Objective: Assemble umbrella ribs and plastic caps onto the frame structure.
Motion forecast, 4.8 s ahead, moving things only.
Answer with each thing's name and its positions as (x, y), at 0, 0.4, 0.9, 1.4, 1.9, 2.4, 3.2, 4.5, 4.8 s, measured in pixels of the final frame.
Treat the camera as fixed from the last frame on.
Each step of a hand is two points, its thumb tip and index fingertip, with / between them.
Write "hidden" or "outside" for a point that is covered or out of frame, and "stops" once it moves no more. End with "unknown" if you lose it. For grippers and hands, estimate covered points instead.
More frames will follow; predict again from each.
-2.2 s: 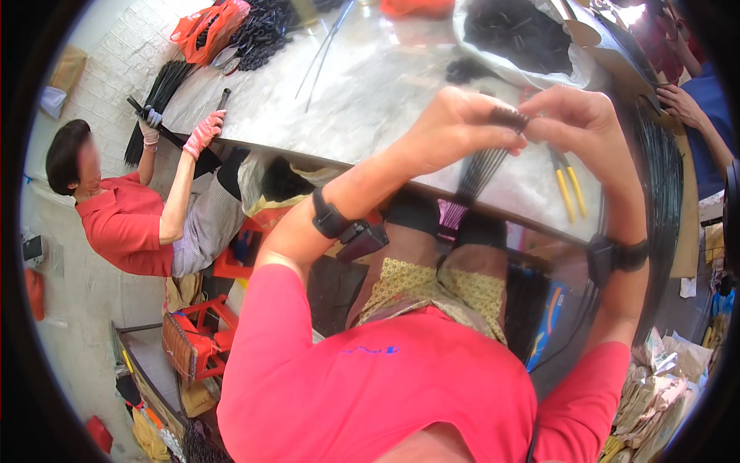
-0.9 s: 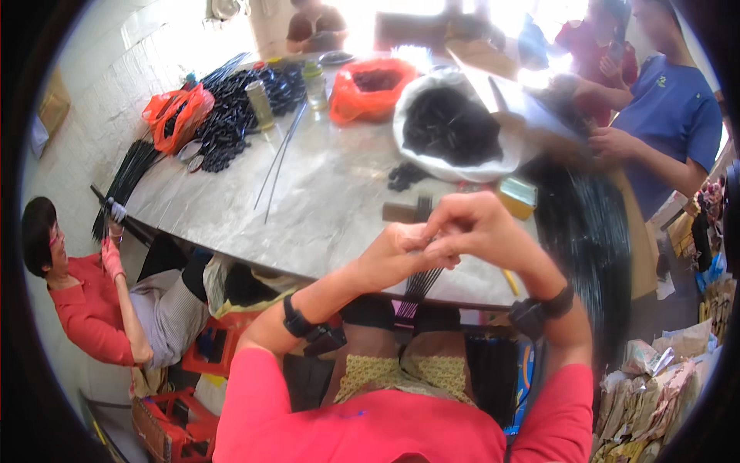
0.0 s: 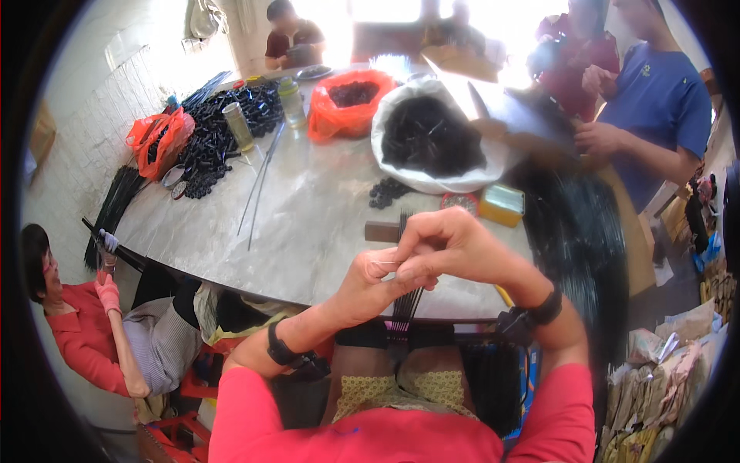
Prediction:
bundle of black umbrella ribs: (407, 296) (410, 272) (405, 290) (412, 296) (410, 292) (408, 295) (404, 281) (410, 274) (410, 277)
thin silver wire: (387, 263) (409, 269) (402, 289) (423, 303) (424, 332) (416, 372) (394, 349) (426, 329) (426, 331)
left hand: (426, 277)/(434, 274) (418, 280)/(426, 277) (417, 299)/(425, 289) (427, 316)/(438, 305) (418, 340)/(430, 338) (407, 338)/(418, 336) (408, 328)/(413, 323) stops
right hand: (402, 275)/(407, 267) (438, 246)/(441, 253) (427, 259)/(411, 246) (411, 259)/(398, 250) (415, 267)/(412, 261) (415, 271)/(412, 264) (448, 244)/(443, 234) (517, 195)/(518, 192) (517, 194)/(519, 190)

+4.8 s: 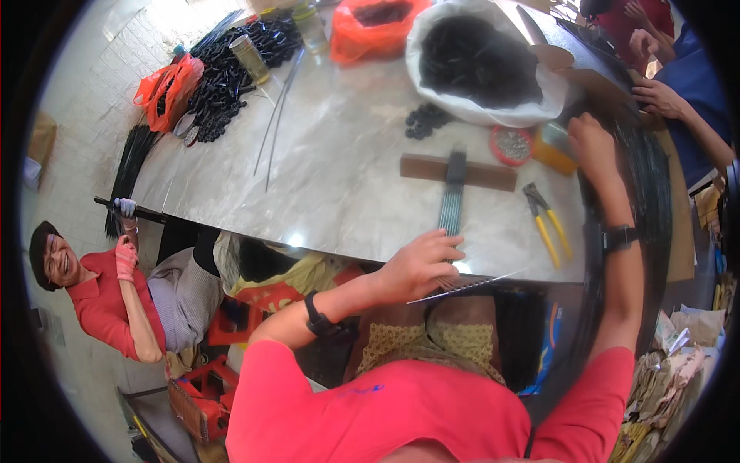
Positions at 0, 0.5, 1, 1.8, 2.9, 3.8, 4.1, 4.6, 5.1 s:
thin silver wire: (462, 288) (455, 292) (457, 290) (469, 318) (468, 321) (471, 304) (467, 298) (466, 291) (463, 285)
right hand: (573, 138)/(576, 134) (497, 170)/(499, 165) (518, 115)/(515, 110) (484, 170)/(482, 165) (491, 161)/(489, 158) (489, 157)/(486, 152) (488, 157)/(485, 152) (488, 155)/(483, 150) (485, 153)/(479, 149)

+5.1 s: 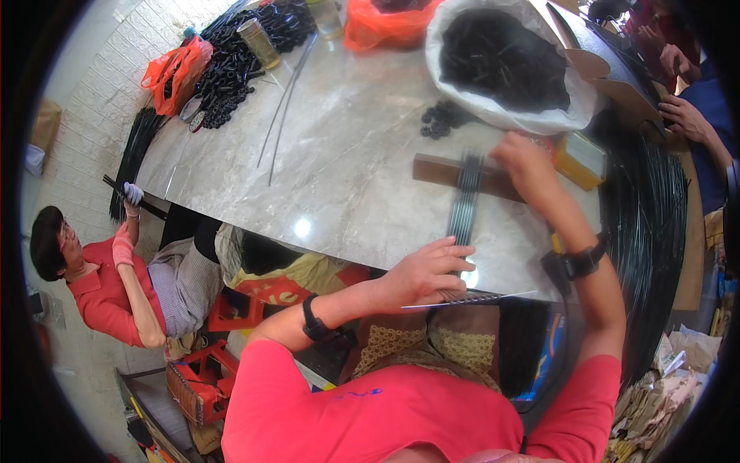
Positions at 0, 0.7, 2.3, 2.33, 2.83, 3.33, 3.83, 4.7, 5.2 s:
thin silver wire: (469, 300) (470, 282) (447, 280) (447, 281) (463, 279) (462, 295) stops
right hand: (505, 159)/(499, 155) (500, 159)/(499, 153) (596, 150)/(596, 146) (597, 151)/(597, 146) (558, 154)/(555, 148) (517, 158)/(512, 156) stops

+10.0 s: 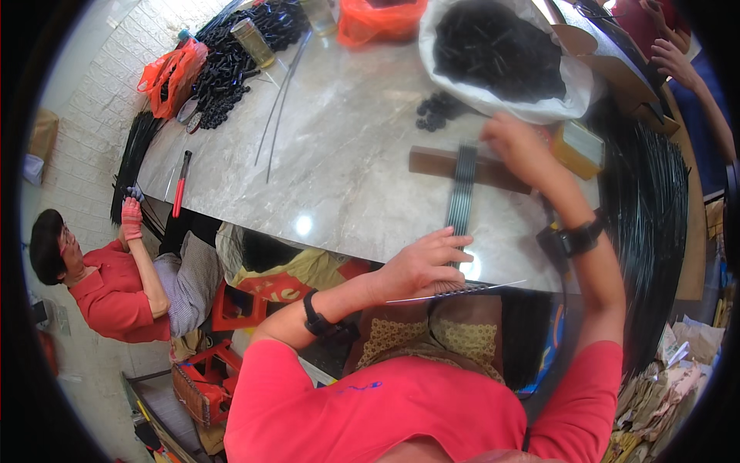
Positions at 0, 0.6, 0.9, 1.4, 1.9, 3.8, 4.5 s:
bundle of black umbrella ribs: (459, 218) (458, 217) (459, 217) (208, 315) (371, 310) (510, 330) (468, 353)
thin silver wire: (458, 292) (465, 281) (458, 273) hidden hidden hidden hidden
left hand: (457, 290)/(458, 280) (455, 285)/(459, 278) (454, 288)/(457, 281) (389, 378)/(397, 375) (380, 328)/(388, 316) (530, 350)/(517, 348) (474, 356)/(476, 356)
right hand: (497, 141)/(490, 139) (486, 145)/(461, 127) (477, 160)/(448, 144) (509, 259)/(466, 258) (454, 388)/(449, 374) unknown

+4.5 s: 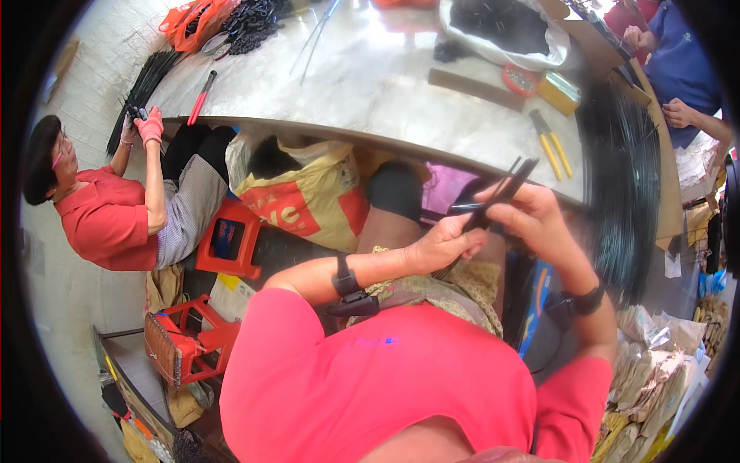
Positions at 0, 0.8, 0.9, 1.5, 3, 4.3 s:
bundle of black umbrella ribs: (480, 220) (476, 195) (476, 194) (467, 193) (461, 201) (452, 212)
left hand: (483, 233)/(484, 239) (478, 208)/(478, 220) (478, 206)/(479, 219) (463, 178)/(478, 199) (463, 168)/(461, 148) (459, 173)/(461, 170)
right hand: (493, 211)/(481, 196) (485, 168)/(475, 166) (485, 168)/(474, 165) (499, 176)/(486, 143) (460, 183)/(451, 193) (453, 192)/(442, 197)

